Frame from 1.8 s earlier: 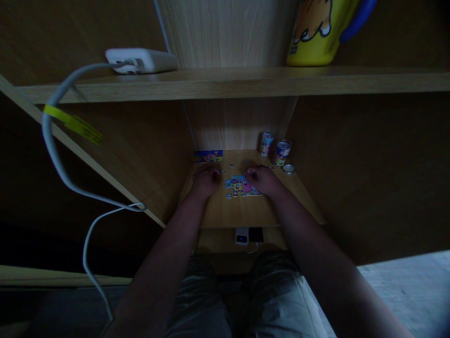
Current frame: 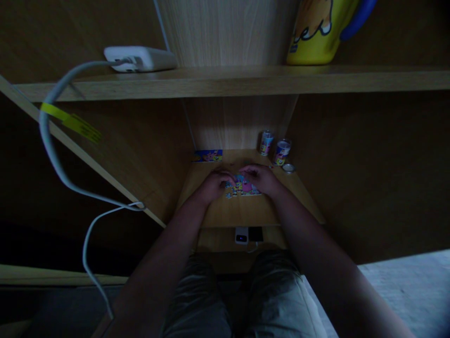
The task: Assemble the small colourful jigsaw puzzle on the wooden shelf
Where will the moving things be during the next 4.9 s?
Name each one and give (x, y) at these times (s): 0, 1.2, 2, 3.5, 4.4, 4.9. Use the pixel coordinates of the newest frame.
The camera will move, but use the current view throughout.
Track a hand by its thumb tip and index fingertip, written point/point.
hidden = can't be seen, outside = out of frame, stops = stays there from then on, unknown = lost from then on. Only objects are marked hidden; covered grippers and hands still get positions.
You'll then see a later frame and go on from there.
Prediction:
left hand: (227, 184)/(235, 188) (233, 185)/(237, 187) (234, 186)/(236, 187) (231, 201)/(224, 194) (231, 194)/(227, 191) (232, 191)/(231, 189)
right hand: (241, 174)/(239, 173) (238, 189)/(240, 188) (238, 192)/(238, 190) (240, 177)/(245, 183) (239, 181)/(244, 186) (239, 181)/(245, 186)

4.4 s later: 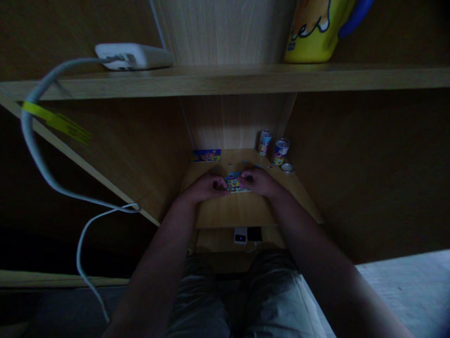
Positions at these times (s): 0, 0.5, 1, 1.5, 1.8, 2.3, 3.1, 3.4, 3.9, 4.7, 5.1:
left hand: (229, 194)/(226, 191) (230, 191)/(229, 189) (226, 191)/(231, 193) (230, 192)/(231, 193) (230, 191)/(231, 193) (230, 193)/(230, 191) (230, 193)/(230, 191) (232, 194)/(230, 191) (232, 194)/(232, 194) (206, 174)/(206, 174) (216, 176)/(214, 178)
right hand: (237, 180)/(242, 186) (237, 181)/(243, 186) (238, 182)/(242, 186) (237, 185)/(240, 186) (236, 185)/(240, 186) (236, 185)/(240, 186) (236, 185)/(240, 186) (236, 185)/(240, 186) (236, 185)/(240, 186) (243, 170)/(247, 176) (271, 150)/(265, 162)

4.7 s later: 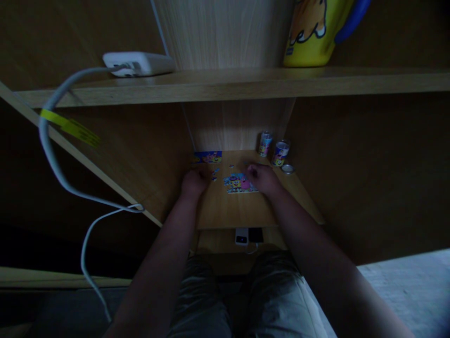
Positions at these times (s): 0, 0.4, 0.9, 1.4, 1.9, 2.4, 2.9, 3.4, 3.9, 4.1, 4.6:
blue and white jigsaw piece: (214, 177) (216, 174) (219, 182) (223, 186) (226, 182) stops
left hand: (207, 175)/(207, 175) (218, 177)/(215, 180) (222, 185)/(220, 184) (223, 187)/(223, 186) (204, 177)/(207, 175) (214, 177)/(214, 176) (214, 176)/(216, 177) (214, 176)/(215, 177) stops
right hand: (244, 172)/(247, 178) (271, 152)/(266, 163) (280, 152)/(272, 162) (275, 149)/(269, 164) (293, 151)/(277, 158) (299, 153)/(280, 158) (261, 166)/(261, 166) (258, 172)/(259, 167) stops

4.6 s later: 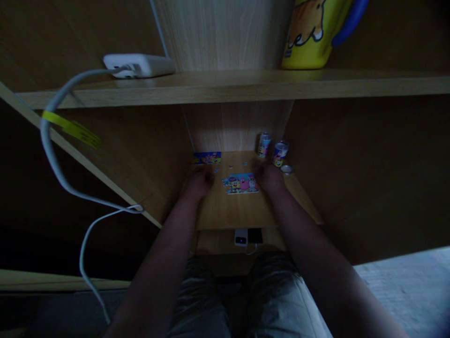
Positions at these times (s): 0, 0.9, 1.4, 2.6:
small blue jigsaw piece: (255, 173) (240, 177) (277, 160) hidden
right hand: (257, 170)/(258, 170) (241, 174)/(240, 174) (284, 156)/(278, 156) unknown

